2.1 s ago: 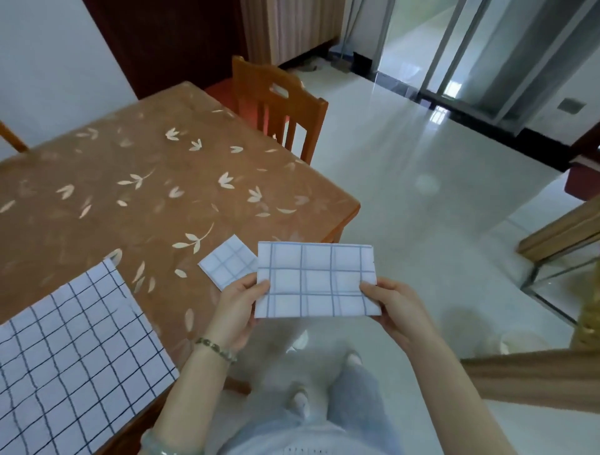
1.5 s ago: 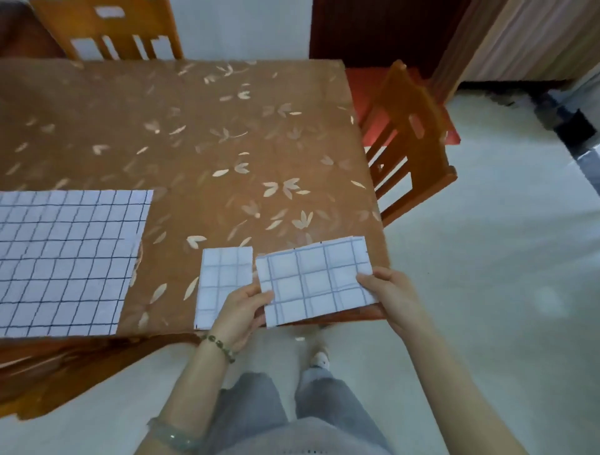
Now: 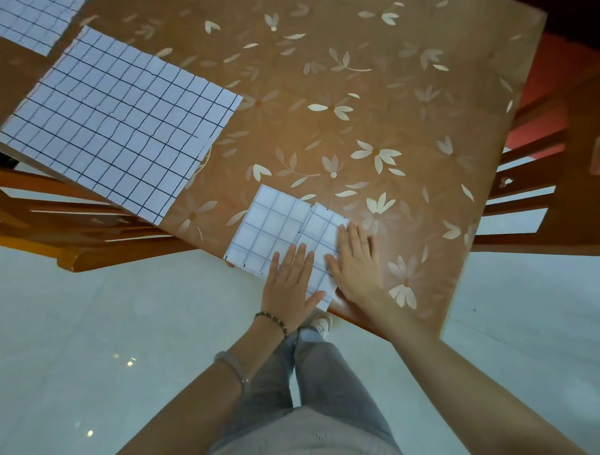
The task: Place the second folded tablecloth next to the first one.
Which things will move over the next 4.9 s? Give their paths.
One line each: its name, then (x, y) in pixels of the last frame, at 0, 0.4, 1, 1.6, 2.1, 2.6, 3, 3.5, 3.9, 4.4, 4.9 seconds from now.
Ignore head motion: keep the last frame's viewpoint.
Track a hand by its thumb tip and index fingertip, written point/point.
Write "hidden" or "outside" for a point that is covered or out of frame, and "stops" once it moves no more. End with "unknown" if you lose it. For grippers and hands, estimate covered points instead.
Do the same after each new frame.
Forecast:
left hand: (323, 290)/(304, 257) (326, 284)/(311, 249) (455, 325)/(464, 253) outside outside outside outside outside outside outside outside
right hand: (329, 252)/(344, 226) (329, 256)/(341, 227) (488, 356)/(561, 333) outside outside outside outside outside outside outside outside

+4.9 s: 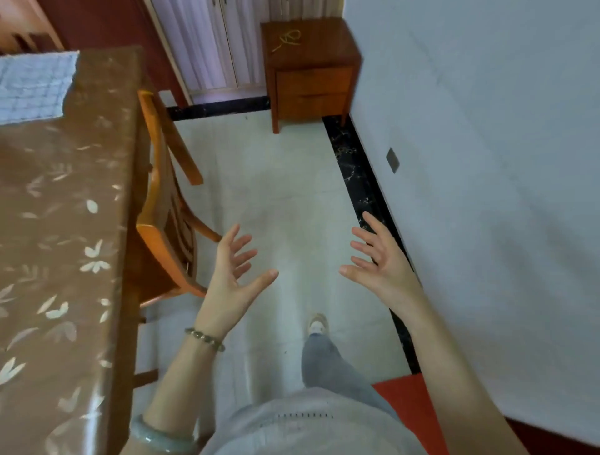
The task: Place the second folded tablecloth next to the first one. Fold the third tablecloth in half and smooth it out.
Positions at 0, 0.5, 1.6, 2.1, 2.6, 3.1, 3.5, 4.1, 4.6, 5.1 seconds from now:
left hand: (279, 269)/(239, 224) (274, 128)/(240, 99) outside outside outside outside outside outside outside outside/(6, 41)
right hand: (339, 268)/(362, 213) (320, 123)/(329, 81) outside outside outside outside outside outside outside outside

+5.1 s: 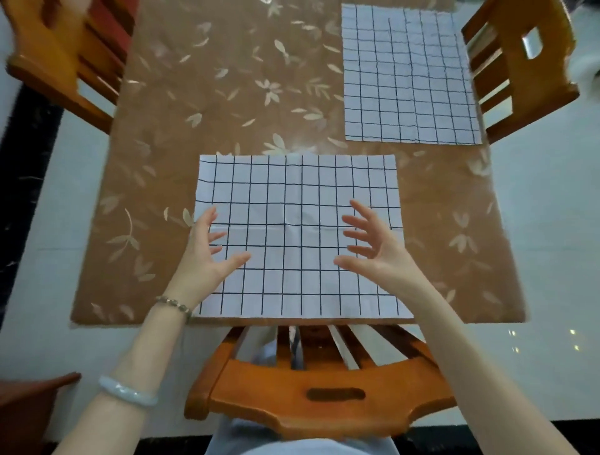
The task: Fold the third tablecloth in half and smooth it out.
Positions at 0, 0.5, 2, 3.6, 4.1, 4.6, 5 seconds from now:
white checked tablecloth: (300, 233) (300, 232) (296, 239) (305, 244) (301, 253) stops
left hand: (249, 252)/(217, 205) (214, 225)/(185, 223) (218, 156)/(211, 152) unknown
right hand: (334, 257)/(349, 200) (303, 248)/(301, 212) (391, 162)/(390, 151) (428, 261)/(419, 261) (420, 285)/(408, 290) (419, 276)/(408, 274) (306, 239)/(305, 226)

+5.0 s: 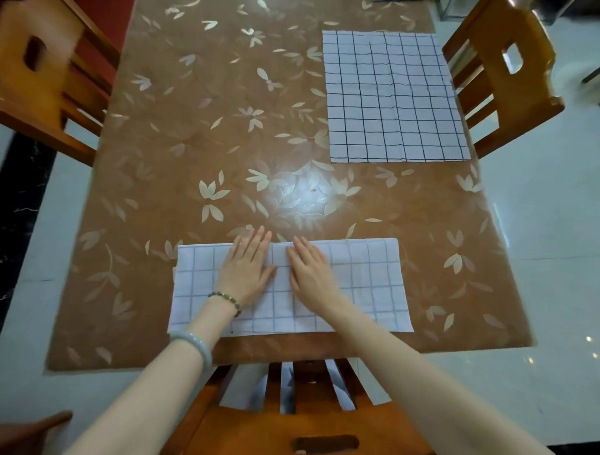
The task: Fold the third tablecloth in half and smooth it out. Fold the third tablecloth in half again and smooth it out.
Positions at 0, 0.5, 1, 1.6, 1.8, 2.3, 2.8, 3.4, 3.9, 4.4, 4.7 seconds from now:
white checked tablecloth: (289, 286) (290, 289) (291, 288) (291, 288) (291, 288) (290, 288) (293, 288) (290, 286) (314, 281) (355, 280) (353, 279)
left hand: (274, 262)/(264, 235) (279, 269)/(266, 242) (245, 269)/(229, 245) (274, 268)/(261, 243) (270, 273)/(254, 246) (199, 276)/(162, 261) (202, 283)/(190, 292) (192, 276)/(189, 254) (280, 252)/(282, 231) (389, 265)/(375, 225) (413, 278)/(380, 245)
right hand: (293, 270)/(292, 255) (285, 272)/(286, 254) (354, 255)/(364, 231) (281, 271)/(284, 247) (293, 275)/(299, 253) (368, 262)/(376, 237) (292, 293)/(285, 258) (291, 311)/(287, 252) (296, 295)/(293, 247) (407, 242)/(393, 252) (393, 263)/(393, 275)

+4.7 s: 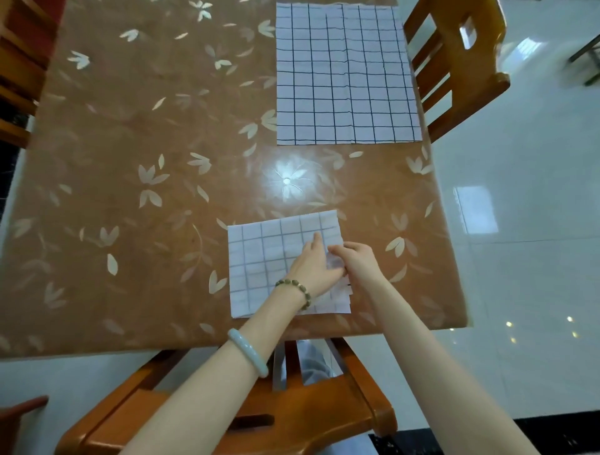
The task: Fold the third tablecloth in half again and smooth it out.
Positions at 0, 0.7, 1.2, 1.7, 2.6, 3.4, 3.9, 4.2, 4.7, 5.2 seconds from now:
left hand: (345, 262)/(317, 229) (270, 255)/(252, 226) (272, 257)/(257, 225) (271, 254)/(258, 225) (288, 255)/(268, 224) (296, 267)/(279, 236) (249, 251)/(226, 222) (274, 243)/(266, 214) (240, 250)/(217, 223) (262, 280)/(254, 253)
right hand: (328, 248)/(329, 259) (336, 253)/(340, 265) (337, 256)/(352, 246) (283, 247)/(287, 227) (322, 241)/(333, 215) (321, 240)/(333, 213) (321, 242)/(333, 213) (277, 245)/(276, 223) (324, 237)/(343, 214) (310, 287)/(317, 257)

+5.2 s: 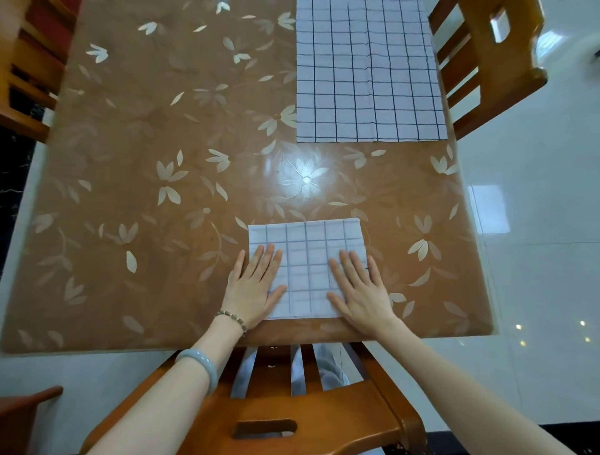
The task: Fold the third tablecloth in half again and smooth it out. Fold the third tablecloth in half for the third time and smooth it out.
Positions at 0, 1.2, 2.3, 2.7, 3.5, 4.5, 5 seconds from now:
white checked tablecloth: (307, 268) (311, 268) (338, 263) stops
left hand: (282, 280)/(272, 252) (281, 291)/(281, 256) (339, 289)/(329, 235) (367, 280)/(358, 244) (335, 263)/(322, 227) (327, 311)/(317, 275) (323, 249)/(317, 211)
right hand: (330, 288)/(337, 257) (307, 293)/(307, 232) (322, 264)/(316, 251) (353, 247)/(355, 259) (369, 249)/(371, 243) (348, 246)/(352, 225) (347, 246)/(350, 222)

